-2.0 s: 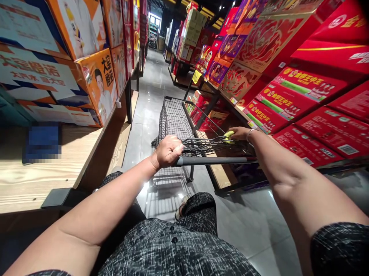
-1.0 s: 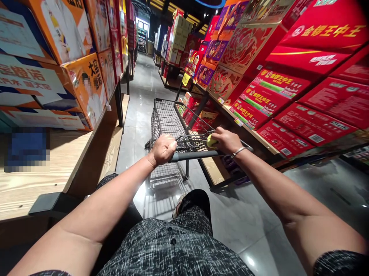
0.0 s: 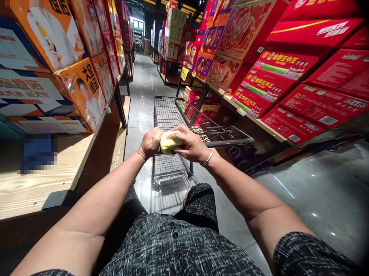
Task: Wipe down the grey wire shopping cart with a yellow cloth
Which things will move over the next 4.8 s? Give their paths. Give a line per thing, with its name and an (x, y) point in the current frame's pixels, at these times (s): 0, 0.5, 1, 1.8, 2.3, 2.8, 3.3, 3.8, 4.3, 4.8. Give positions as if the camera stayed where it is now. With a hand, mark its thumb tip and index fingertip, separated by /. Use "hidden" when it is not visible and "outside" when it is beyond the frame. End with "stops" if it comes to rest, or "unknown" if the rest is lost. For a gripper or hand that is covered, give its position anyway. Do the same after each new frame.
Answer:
grey wire shopping cart: (179, 126) (183, 130) (183, 129) (175, 128) (168, 127) (157, 123) (154, 123) (154, 124) (174, 129) (180, 136)
yellow cloth: (170, 142) (244, 139) (191, 143) (228, 142) (210, 139) (190, 137) (191, 124) (179, 127) (166, 128) (148, 126)
left hand: (162, 132)/(162, 143) (159, 128)/(157, 140) (155, 125)/(155, 138) (142, 112)/(134, 123) (172, 141)/(170, 129) (182, 151)/(181, 139) (185, 149)/(181, 140) (167, 132)/(161, 139) (143, 125)/(143, 129) (138, 118)/(140, 130)
right hand: (172, 148)/(164, 139) (244, 143)/(241, 136) (182, 152)/(179, 146) (222, 150)/(223, 144) (209, 145)/(208, 137) (189, 145)/(188, 135) (192, 125)/(192, 122) (180, 127)/(180, 125) (168, 129)/(168, 128) (147, 132)/(145, 126)

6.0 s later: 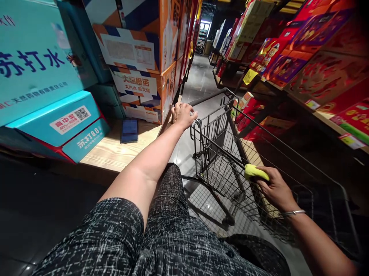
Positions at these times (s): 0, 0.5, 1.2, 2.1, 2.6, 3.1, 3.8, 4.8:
grey wire shopping cart: (248, 165) (242, 160) (228, 151) (231, 149) (230, 151) (231, 150) (229, 149) (243, 151)
yellow cloth: (255, 172) (224, 156) (201, 144) (210, 147) (233, 109) (222, 153) (229, 156) (236, 173)
left hand: (196, 112)/(194, 114) (198, 114)/(195, 116) (202, 124)/(197, 109) (199, 124)/(200, 118) (200, 124)/(200, 119) (200, 123)/(199, 120) (201, 123)/(199, 120) (233, 152)/(228, 153)
right hand: (257, 178)/(255, 170) (224, 156)/(222, 154) (202, 149)/(197, 147) (213, 151)/(208, 148) (229, 114)/(231, 108) (224, 152)/(221, 150) (224, 158)/(222, 161) (233, 173)/(232, 172)

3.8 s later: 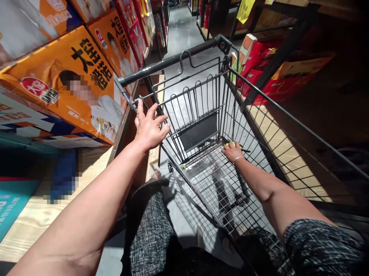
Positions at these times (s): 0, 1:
grey wire shopping cart: (222, 153) (244, 158)
yellow cloth: (231, 145) (245, 168)
left hand: (168, 125)/(167, 118) (225, 166)/(220, 162)
right hand: (225, 150)/(223, 153) (240, 168)/(239, 166)

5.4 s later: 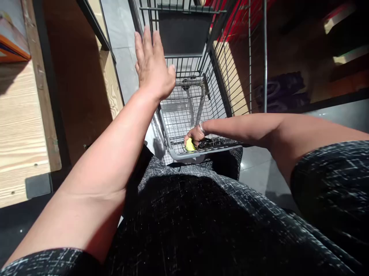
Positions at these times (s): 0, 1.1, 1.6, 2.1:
grey wire shopping cart: (193, 84) (192, 70) (193, 70) (197, 68)
left hand: (185, 69)/(164, 21) (172, 70)/(156, 31) (161, 69)/(150, 24) (147, 57)/(134, 41)

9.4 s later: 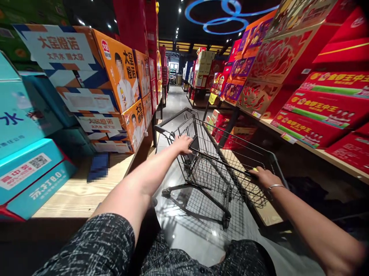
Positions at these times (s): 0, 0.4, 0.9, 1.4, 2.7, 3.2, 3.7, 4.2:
grey wire shopping cart: (216, 163) (214, 164) (212, 175) (215, 176) (215, 176) (218, 176) (216, 170) (218, 171)
yellow cloth: (254, 172) (259, 173) (241, 160) (174, 164) (167, 184) (176, 173) (226, 182) (185, 176)
left hand: (194, 155)/(195, 143) (176, 145)/(170, 140) (176, 175)/(170, 173) (167, 169)/(167, 165) (147, 152)/(157, 165) (171, 161)/(174, 153) (178, 175)/(176, 170) (178, 173)/(175, 173)
right hand: (253, 180)/(247, 176) (263, 178)/(253, 175) (241, 165)/(236, 156) (173, 169)/(172, 161) (166, 196)/(162, 201) (169, 184)/(165, 184) (227, 189)/(224, 170) (184, 179)/(177, 169)

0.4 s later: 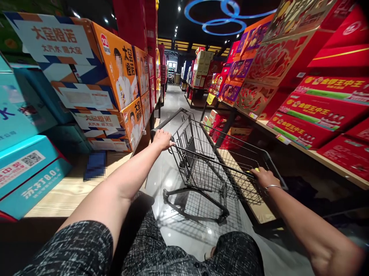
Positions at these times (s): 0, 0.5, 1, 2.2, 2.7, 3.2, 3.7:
grey wire shopping cart: (212, 163) (211, 173) (214, 174) (214, 174) (217, 175) (215, 169) (216, 170)
yellow cloth: (255, 172) (239, 159) (173, 162) (165, 182) (175, 171) (224, 180) (184, 175)
left hand: (175, 144)/(169, 139) (175, 173)/(169, 172) (166, 168)/(167, 164) (146, 150)/(156, 163) (170, 160)/(173, 152) (177, 174)/(175, 168) (177, 171)/(174, 172)
right hand: (259, 176)/(249, 174) (238, 164)/(234, 155) (173, 168)/(171, 159) (164, 195)/(161, 199) (169, 183)/(164, 182) (225, 187)/(223, 169) (183, 178)/(176, 168)

